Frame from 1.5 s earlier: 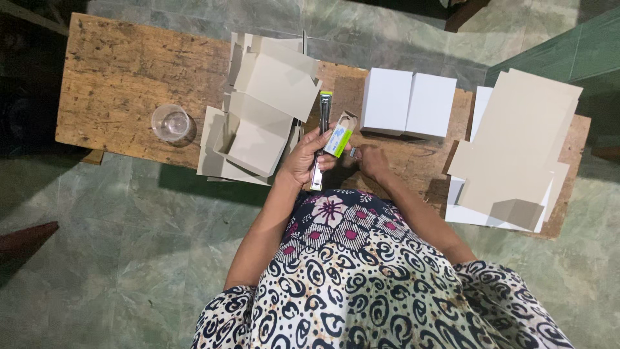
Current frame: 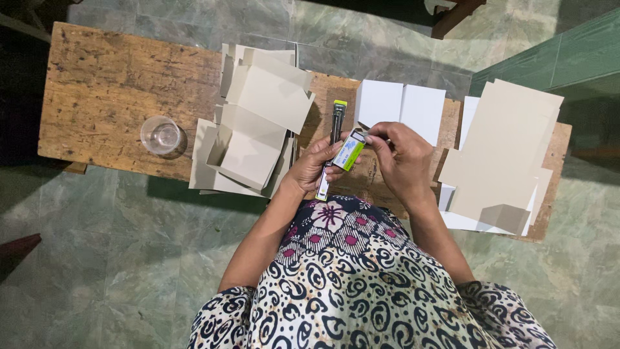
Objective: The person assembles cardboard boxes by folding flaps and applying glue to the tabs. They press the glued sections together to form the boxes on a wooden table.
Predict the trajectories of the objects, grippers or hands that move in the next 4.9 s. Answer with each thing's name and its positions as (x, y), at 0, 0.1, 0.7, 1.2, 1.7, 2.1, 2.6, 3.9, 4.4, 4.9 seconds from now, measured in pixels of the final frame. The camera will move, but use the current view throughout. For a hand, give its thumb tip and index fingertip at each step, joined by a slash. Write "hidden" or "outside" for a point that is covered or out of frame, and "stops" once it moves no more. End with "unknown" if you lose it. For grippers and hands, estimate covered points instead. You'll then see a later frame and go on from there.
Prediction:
metal stapler with lime-green ends: (332, 148) (333, 148) (333, 148) (336, 152) (337, 151) (337, 150) (338, 150) (325, 156) (340, 160) (352, 169)
small green and white staple box: (350, 151) (350, 151) (351, 151) (353, 157) (353, 155) (352, 153) (356, 153) (345, 139) stops
strip of metal staples: hidden hidden hidden hidden hidden hidden hidden (345, 161) (352, 159) (364, 156)
left hand: (334, 143)/(349, 132) (336, 142)/(350, 132) (336, 143)/(351, 132) (339, 146)/(354, 139) (341, 146)/(355, 138) (341, 144)/(354, 136) (343, 143)/(354, 139) (333, 146)/(340, 154) (346, 156)/(349, 158) (362, 179)/(361, 165)
right hand: (370, 135)/(375, 132) (366, 135)/(371, 132) (377, 132)/(380, 119) (374, 137)/(369, 130) (371, 139)/(368, 134) (368, 143)/(362, 135) (368, 154)/(370, 139) (339, 164)/(348, 156) (353, 159)/(352, 157) (369, 157)/(366, 148)

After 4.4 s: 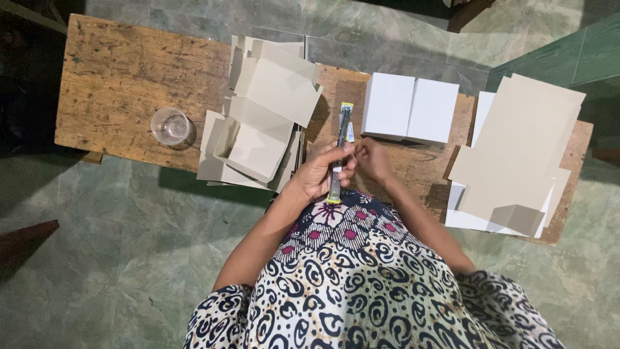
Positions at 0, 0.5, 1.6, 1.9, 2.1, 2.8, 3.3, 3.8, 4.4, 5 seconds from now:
metal stapler with lime-green ends: (340, 152) (352, 160) (350, 158) (350, 158) (350, 158) (335, 151) (340, 158) (342, 158) (347, 161) (349, 160)
strip of metal staples: (354, 152) (362, 147) (355, 151) (355, 150) (355, 149) (364, 135) hidden hidden hidden hidden
left hand: (346, 148)/(349, 150) (361, 171)/(361, 157) (363, 169)/(366, 145) (365, 170)/(364, 148) (365, 170)/(365, 147) (342, 137)/(344, 141) (345, 147)/(352, 152) (347, 149)/(352, 153) (355, 156)/(354, 163) (357, 160)/(362, 156)
right hand: (357, 152)/(356, 151) (367, 147)/(364, 139) (360, 150)/(356, 141) (360, 150)/(356, 142) (361, 147)/(357, 140) (373, 139)/(369, 130) (354, 156)/(345, 151) (360, 148)/(355, 142) (368, 145)/(355, 136) (365, 158)/(355, 152)

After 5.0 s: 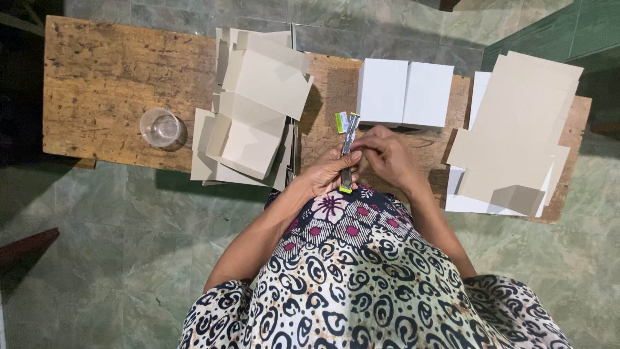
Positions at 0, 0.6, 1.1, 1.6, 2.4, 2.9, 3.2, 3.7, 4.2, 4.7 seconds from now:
metal stapler with lime-green ends: (347, 154) (346, 152) (345, 152) (338, 149) (346, 151) (346, 152) (344, 154) (343, 147) (366, 130) (382, 129)
left hand: (355, 154)/(360, 149) (349, 148)/(354, 151) (348, 150)/(352, 151) (336, 143)/(346, 151) (341, 139)/(353, 150) (338, 145)/(353, 155) (341, 147)/(357, 155) (336, 143)/(351, 145) (359, 134)/(373, 137) (349, 128)/(356, 128)
right hand: (363, 151)/(353, 146) (368, 138)/(356, 129) (368, 136)/(356, 129) (344, 155)/(341, 142) (352, 145)/(348, 142) (353, 155)/(351, 147) (354, 154)/(351, 150) (358, 170)/(348, 138) (367, 138)/(367, 132) (382, 129)/(383, 122)

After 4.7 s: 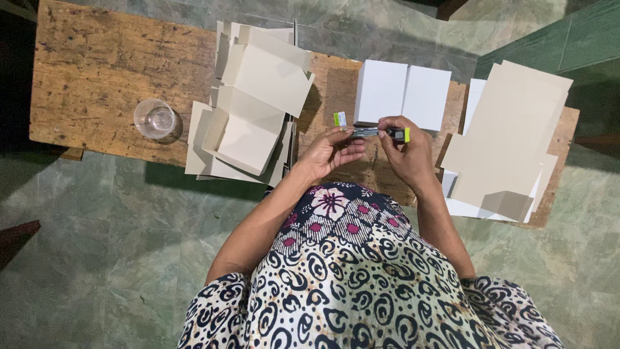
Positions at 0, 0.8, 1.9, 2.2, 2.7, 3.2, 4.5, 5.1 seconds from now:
metal stapler with lime-green ends: (382, 133) (392, 132) (383, 136) (379, 140) (373, 136) (369, 129) (401, 158) (453, 159)
partly folded grey and white cardboard box: (260, 102) (260, 102) (260, 102) (260, 102) (260, 102) (260, 102) (273, 101) (271, 90)
left hand: (347, 131)/(354, 131) (339, 111)/(368, 124) (364, 132)/(364, 119) (363, 131)/(360, 118) (359, 130)/(352, 109) (360, 134)/(366, 129) (286, 158)/(279, 154) (265, 149)/(264, 149)
right hand: (382, 133)/(382, 126) (397, 124)/(402, 117) (382, 138)/(385, 131) (376, 145)/(378, 138) (370, 147)/(374, 136) (365, 143)/(370, 113) (367, 176)/(363, 161) (400, 235)/(409, 219)

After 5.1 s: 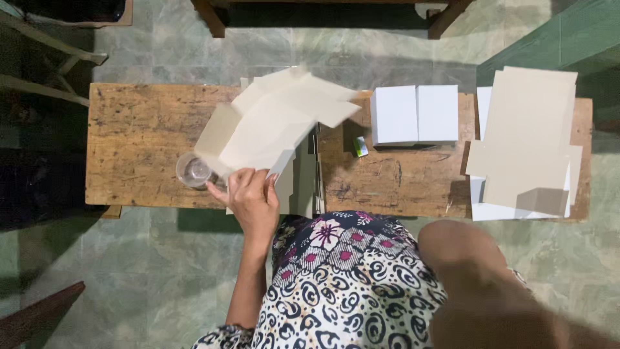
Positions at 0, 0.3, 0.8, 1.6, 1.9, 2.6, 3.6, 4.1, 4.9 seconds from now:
metal stapler with lime-green ends: (441, 174) (469, 173) (453, 144) (445, 157) (447, 166) (441, 169) (421, 168) (430, 165) (423, 169)
partly folded grey and white cardboard box: (274, 124) (327, 107) (383, 116) (382, 115) (386, 119) (379, 135) (363, 143) (363, 139) (362, 133)
left hand: (272, 177)/(271, 177) (299, 161)/(293, 161) (328, 172)/(319, 168) (368, 178)/(365, 168) (364, 172)/(362, 158) (365, 177)/(365, 159) (364, 188)/(363, 173) (362, 190)/(359, 175) (368, 197)/(370, 188)
right hand: (390, 249)/(398, 234) (437, 145)/(445, 150) (416, 125)/(437, 125) (420, 140)/(435, 132) (417, 151)/(432, 143) (416, 155)/(428, 147) (402, 158)/(417, 151) (410, 156)/(418, 154) (407, 157)/(414, 160)

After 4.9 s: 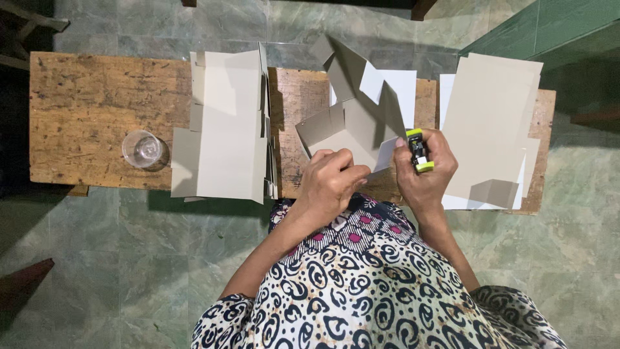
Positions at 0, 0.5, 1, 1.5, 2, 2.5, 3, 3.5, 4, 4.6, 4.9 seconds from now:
metal stapler with lime-green ends: (418, 151) (429, 155) (430, 171) (427, 174) (438, 179) (434, 182) (429, 174) (433, 178) (440, 174) (444, 190) (447, 186)
partly folded grey and white cardboard box: (356, 118) (367, 117) (381, 133) (370, 127) (374, 135) (373, 139) (368, 138) (377, 132) (380, 132) (387, 133) (393, 137)
left hand: (365, 183)/(367, 174) (364, 163)/(360, 157) (361, 176)/(362, 168) (359, 196)/(369, 184) (365, 183)/(366, 171) (365, 187)/(371, 170) (365, 190)/(369, 173) (369, 195)/(376, 179) (365, 203)/(376, 201) (369, 191)/(378, 177) (370, 186)/(377, 178)
right hand: (403, 140)/(409, 143) (405, 148)/(408, 148) (413, 152)/(408, 148) (405, 160)/(405, 160) (407, 175)/(406, 172) (403, 178)/(402, 175) (400, 169)/(400, 167) (397, 164)/(403, 158) (412, 154)/(418, 156) (408, 170)/(412, 167) (410, 170)/(407, 177)

